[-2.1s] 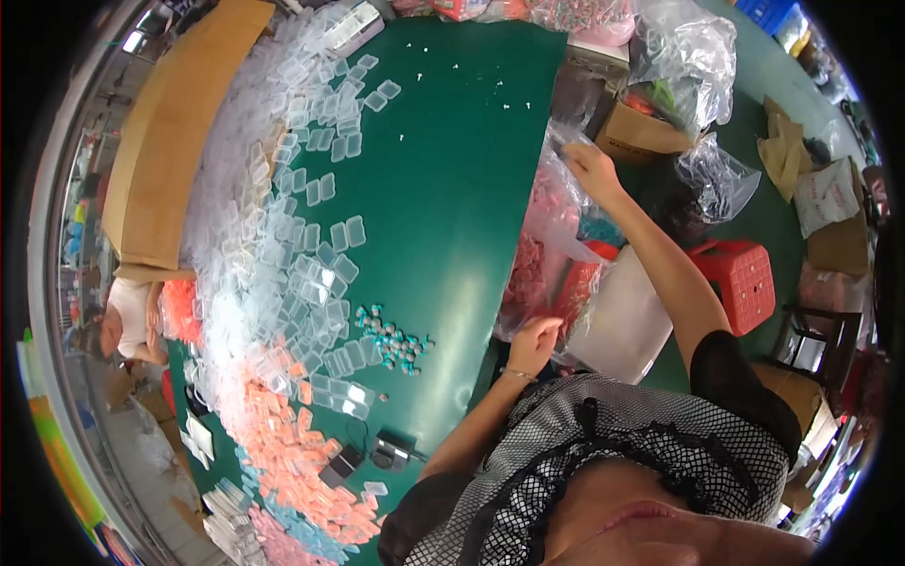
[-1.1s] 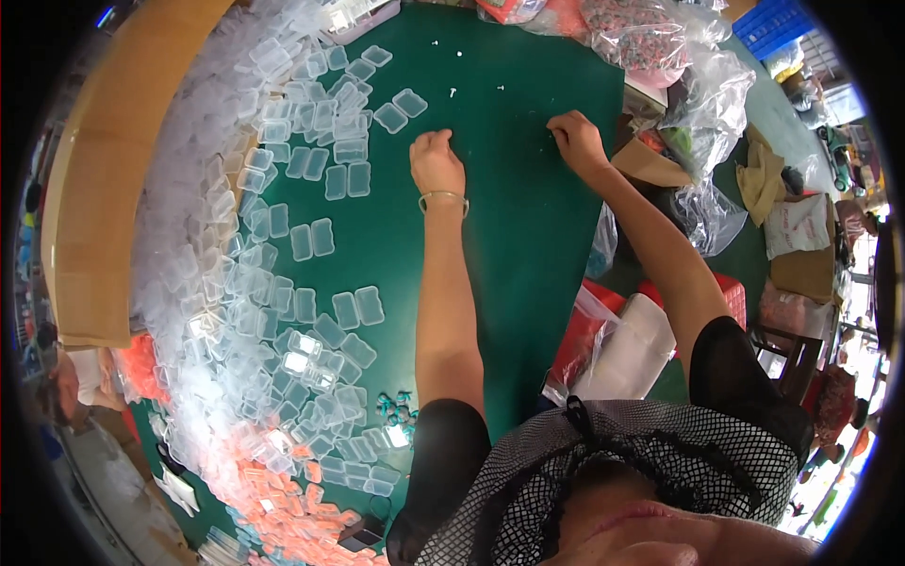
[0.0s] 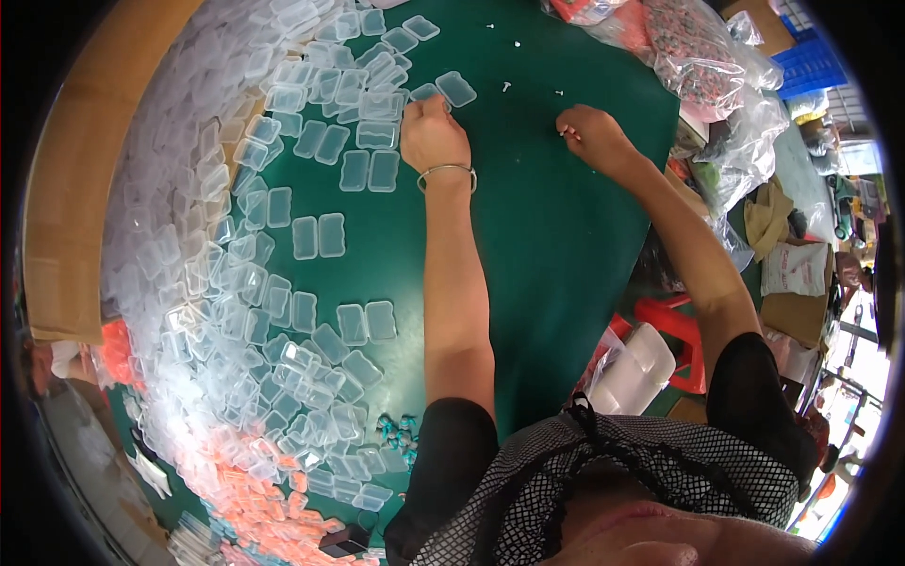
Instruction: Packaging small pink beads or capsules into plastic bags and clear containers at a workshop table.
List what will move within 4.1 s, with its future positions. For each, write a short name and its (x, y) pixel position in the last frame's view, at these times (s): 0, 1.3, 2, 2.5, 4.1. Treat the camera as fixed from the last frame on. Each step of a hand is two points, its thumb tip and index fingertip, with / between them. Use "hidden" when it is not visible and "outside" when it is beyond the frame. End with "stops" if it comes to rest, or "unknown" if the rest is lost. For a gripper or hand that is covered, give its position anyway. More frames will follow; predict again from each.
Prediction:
small clear hinged plastic box: (441, 93) (464, 95) (471, 100) (462, 108) (484, 98)
left hand: (440, 110)/(440, 101) (457, 123)/(428, 92) (466, 125)/(436, 95) (469, 128)/(439, 100) (477, 123)/(445, 95)
right hand: (572, 134)/(566, 128) (505, 137)/(503, 133) (515, 88)/(509, 83) (466, 94)/(460, 87) (498, 53)/(501, 47)

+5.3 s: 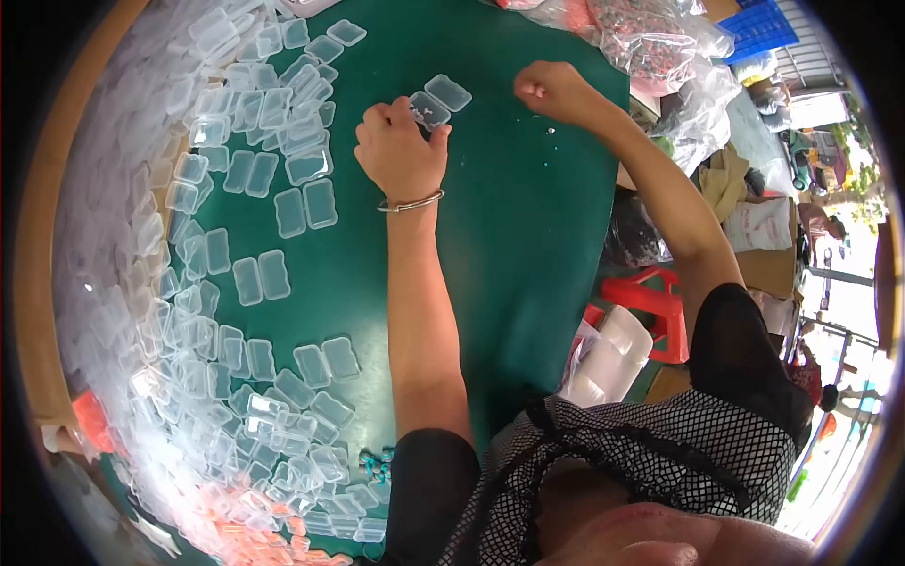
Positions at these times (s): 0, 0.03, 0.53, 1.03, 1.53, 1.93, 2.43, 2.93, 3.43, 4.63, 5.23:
small clear hinged plastic box: (438, 102) (441, 102) (460, 101) (437, 101) (423, 99) (420, 97) (421, 24) outside stops
clear bag of pink cases: hidden hidden hidden hidden (579, 346) (579, 346) (579, 346) (579, 346) (579, 346) (547, 366) (551, 348)
left hand: (439, 125)/(405, 101) (442, 126)/(408, 102) (459, 129)/(427, 99) (443, 127)/(409, 99) (423, 127)/(385, 101) (426, 128)/(389, 102) (434, 45)/(388, 37) (416, 17)/(367, 13) (548, 268)/(536, 216) (573, 298)/(565, 258) (576, 295)/(566, 255)
right hand: (523, 94)/(519, 87) (534, 100)/(530, 93) (545, 121)/(540, 115) (460, 144)/(452, 132) (627, 139)/(647, 129) (603, 129)/(621, 113) (577, 129)/(596, 101) (575, 129)/(595, 101) (570, 130)/(589, 104) (566, 365)/(578, 340) (579, 382)/(576, 374)

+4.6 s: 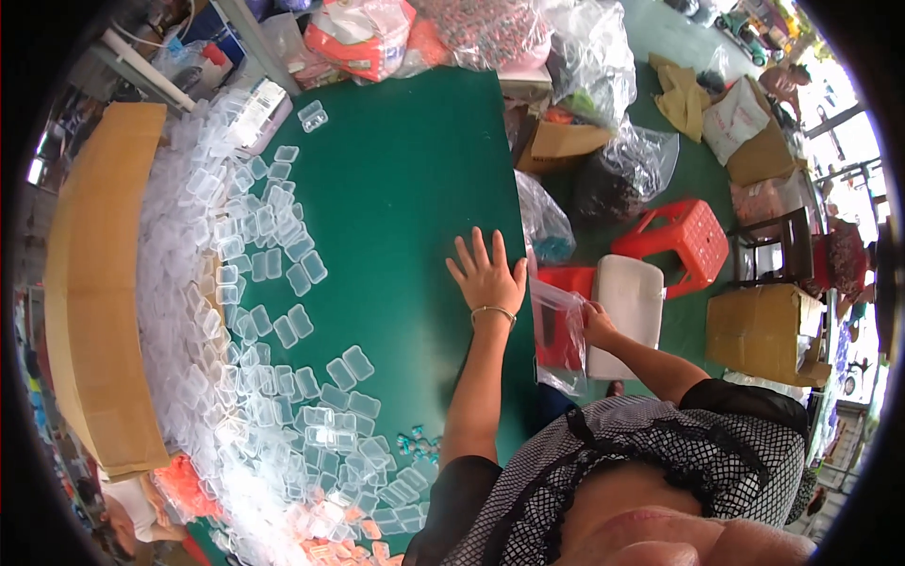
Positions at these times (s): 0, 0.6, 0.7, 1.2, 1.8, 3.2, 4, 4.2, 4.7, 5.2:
clear bag of pink cases: (559, 333) (557, 317) (557, 317) (557, 317) (557, 317) (557, 317) (557, 317) (557, 317) (504, 237) (502, 236)
right hand: (581, 327)/(583, 301) (598, 337)/(594, 332) (596, 335)/(594, 331) (571, 305)/(565, 301) (510, 212)/(506, 186) unknown

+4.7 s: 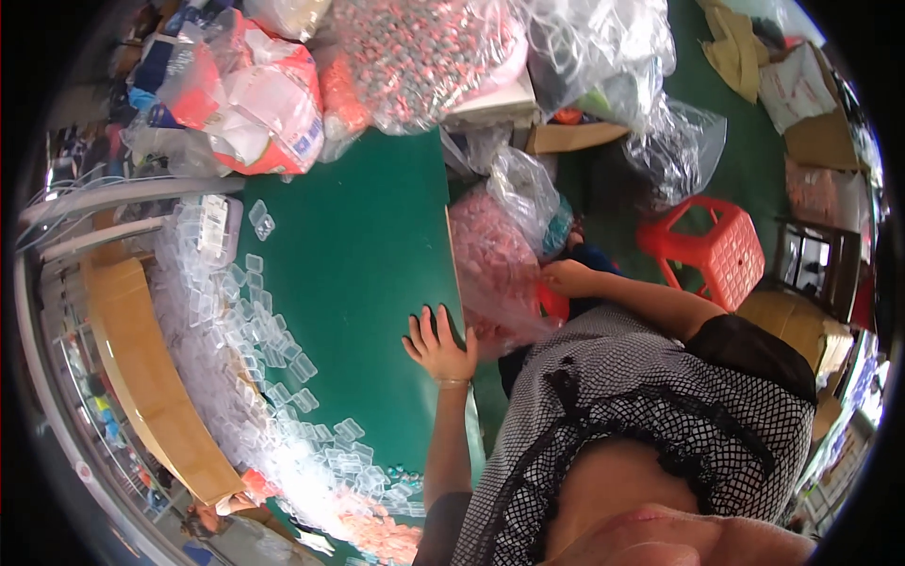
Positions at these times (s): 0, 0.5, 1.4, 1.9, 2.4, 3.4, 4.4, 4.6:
large clear bag of pink and grey capsules: (421, 54) (424, 32) (398, 34) (333, 35) (363, 273) (390, 322) (390, 303) (386, 307)
left hand: (471, 329)/(441, 307) (474, 323)/(443, 304) (470, 326)/(440, 307) (463, 315)/(430, 301) (419, 347)/(389, 340) (334, 361)/(301, 355) (312, 329)/(311, 319) (303, 336)/(303, 329)
right hand: (547, 284)/(538, 276) (515, 45)/(524, 39) outside unknown

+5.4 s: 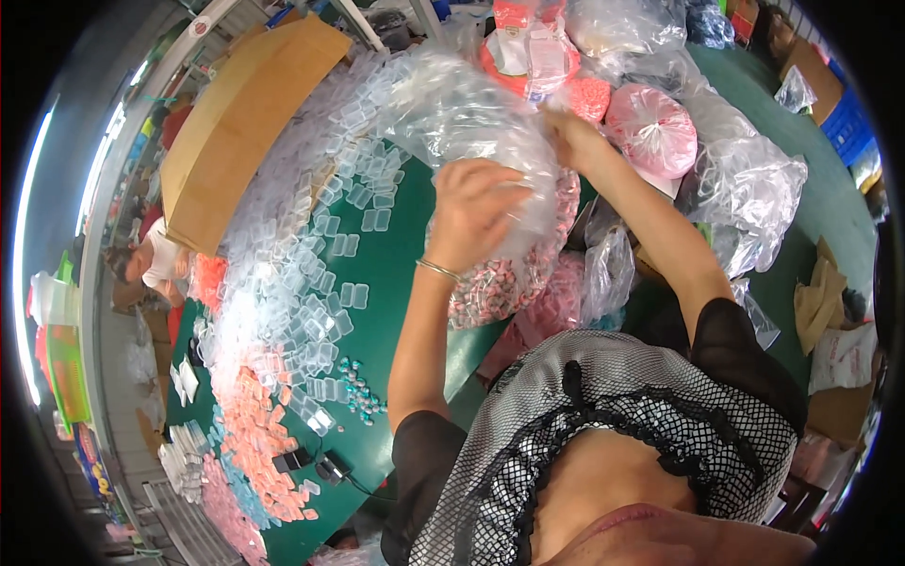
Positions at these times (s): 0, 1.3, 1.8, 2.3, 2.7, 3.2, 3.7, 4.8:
large clear bag of pink and grey capsules: (498, 205) (496, 250) (486, 234) (496, 224) (502, 225) (504, 233) (502, 232) (502, 194)
left hand: (503, 211)/(524, 187) (376, 257)/(361, 248) (365, 283)/(353, 271) (498, 229)/(491, 214) (490, 218)/(502, 204) (490, 232)/(497, 221) (506, 228)/(506, 222) (436, 222)/(437, 222)
right hand: (540, 105)/(537, 104) (506, 236)/(492, 231) (502, 202)/(490, 194) (537, 209)/(535, 205) (542, 227)/(535, 225) (521, 218)/(515, 217) (517, 223)/(511, 219) (512, 123)/(506, 122)

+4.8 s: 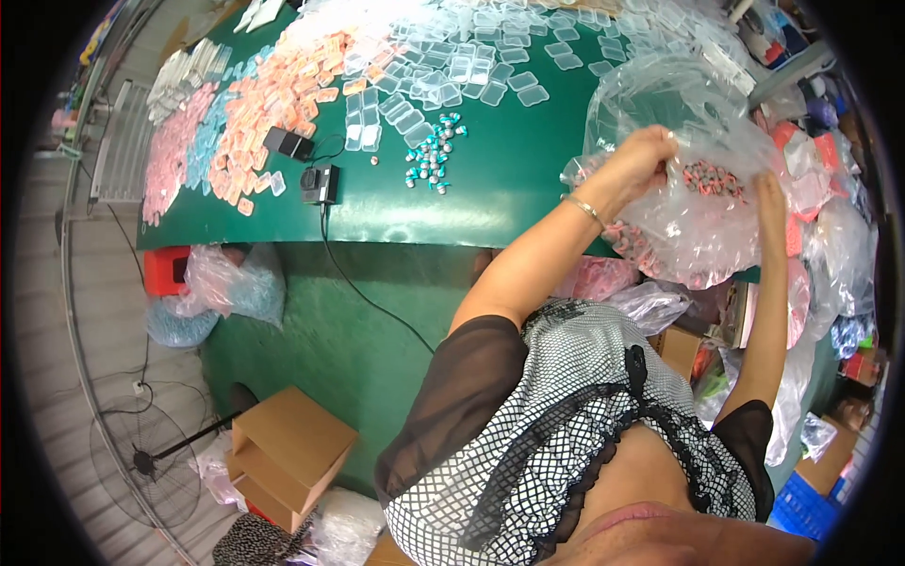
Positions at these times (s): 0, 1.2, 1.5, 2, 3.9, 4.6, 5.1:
large clear bag of pink and grey capsules: (679, 184) (669, 133) (666, 121) stops
clear bag of teal pieces: (651, 304) (651, 304) (651, 304) (651, 304) (589, 346) (630, 315) (678, 326)
left hand: (679, 148)/(683, 151) (729, 171)/(751, 156) (710, 313)/(731, 304) (720, 299)/(743, 281) (735, 311)/(753, 294) (733, 313)/(754, 277) (677, 325)/(698, 315)
right hand: (756, 178)/(753, 171) (760, 260)/(770, 245) (657, 358)/(655, 353) (605, 370)/(608, 363) (606, 304)/(614, 301) (664, 278)/(666, 277) (680, 349)/(677, 342)

